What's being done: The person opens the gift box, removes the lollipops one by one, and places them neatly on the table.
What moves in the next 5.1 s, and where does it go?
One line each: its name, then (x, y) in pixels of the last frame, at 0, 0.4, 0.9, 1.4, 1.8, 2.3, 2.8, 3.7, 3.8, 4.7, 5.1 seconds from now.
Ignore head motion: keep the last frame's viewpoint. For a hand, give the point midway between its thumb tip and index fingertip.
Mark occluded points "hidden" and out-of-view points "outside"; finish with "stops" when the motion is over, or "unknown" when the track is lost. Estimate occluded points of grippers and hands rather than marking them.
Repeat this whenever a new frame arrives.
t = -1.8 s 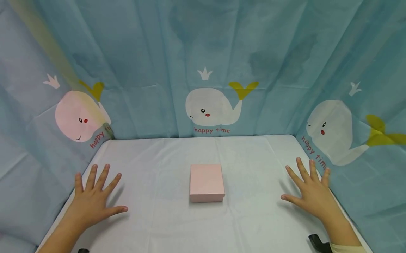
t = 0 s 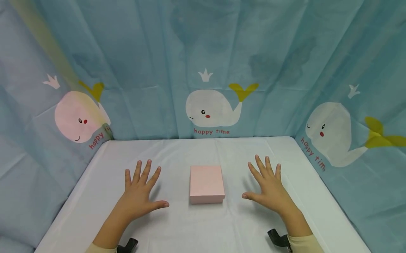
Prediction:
left hand: (159, 188) (172, 188) (183, 187) (187, 192) (189, 191) (189, 191) (189, 191) (189, 190) (189, 190) (190, 191) (185, 188)
right hand: (243, 180) (230, 185) (222, 187) (216, 191) (215, 190) (215, 189) (216, 189) (216, 188) (216, 188) (222, 186) (224, 187)

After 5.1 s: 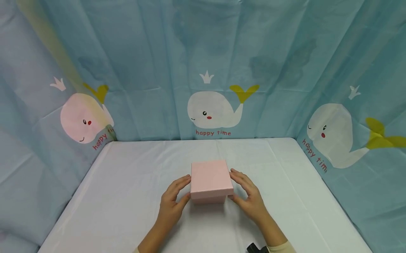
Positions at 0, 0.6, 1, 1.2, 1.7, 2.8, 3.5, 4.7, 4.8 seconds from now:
pink square gift box lid: (211, 178) (203, 170) (205, 167) (203, 167) (207, 162) (198, 163) (161, 170) (146, 189) (146, 189)
left hand: (186, 188) (182, 174) (183, 172) (181, 171) (187, 172) (179, 169) (141, 178) (125, 197) (125, 198)
right hand: (225, 187) (221, 175) (222, 171) (220, 171) (221, 174) (211, 172) (172, 178) (152, 198) (152, 198)

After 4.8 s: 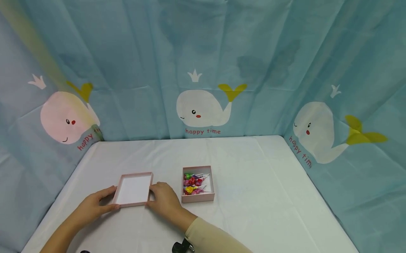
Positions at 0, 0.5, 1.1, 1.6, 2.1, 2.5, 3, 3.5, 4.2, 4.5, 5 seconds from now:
red lollipop: (193, 181) (193, 181) (193, 181) (193, 181) (193, 181) (193, 181) (193, 181) (193, 181) (192, 181) (193, 180) (195, 172)
left hand: (112, 199) (112, 195) (132, 181) (157, 185) (177, 183) (184, 182) stops
right hand: (141, 199) (138, 196) (153, 184) (183, 179) (196, 177) (199, 176) (198, 175) (188, 177) (184, 182) (184, 183) (188, 174)

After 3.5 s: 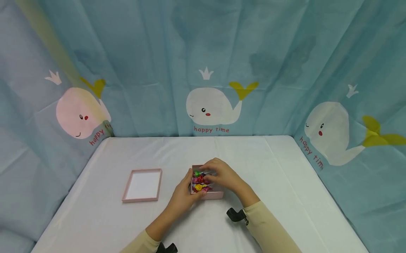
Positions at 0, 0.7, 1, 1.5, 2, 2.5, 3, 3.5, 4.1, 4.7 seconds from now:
red lollipop: (202, 179) (201, 179) (202, 178) (204, 170) (225, 161) (229, 168) (227, 170) stops
right hand: (198, 175) (194, 180) (194, 181) (198, 172) (219, 162) (223, 166) (222, 169) (223, 168) (222, 162) (213, 164)

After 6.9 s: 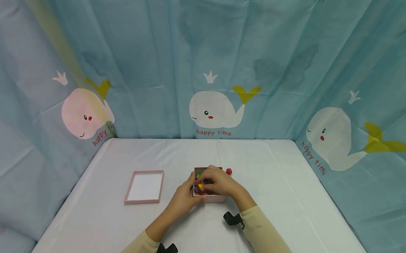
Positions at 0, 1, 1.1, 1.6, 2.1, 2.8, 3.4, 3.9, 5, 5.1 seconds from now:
yellow lollipop: (201, 186) (226, 167) (231, 167) (243, 166) (241, 170) stops
right hand: (194, 189) (219, 168) (224, 167) (237, 163) (236, 167) (236, 170) (236, 169) (238, 165) (209, 178) (207, 180)

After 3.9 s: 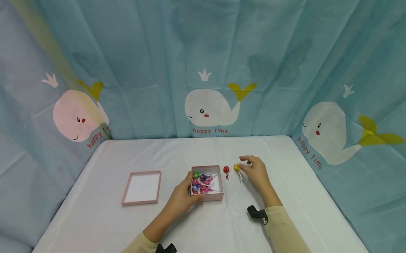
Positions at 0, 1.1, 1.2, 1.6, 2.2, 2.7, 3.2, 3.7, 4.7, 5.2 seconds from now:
pink lollipop: (204, 189) (204, 189) (204, 189) (204, 189) (204, 189) (204, 190) (203, 190) (203, 180) (234, 161) (248, 160)
right hand: (235, 163) (206, 177) (203, 179) (200, 189) (198, 195) (197, 196) (197, 194) (198, 182) (228, 161) (244, 159)

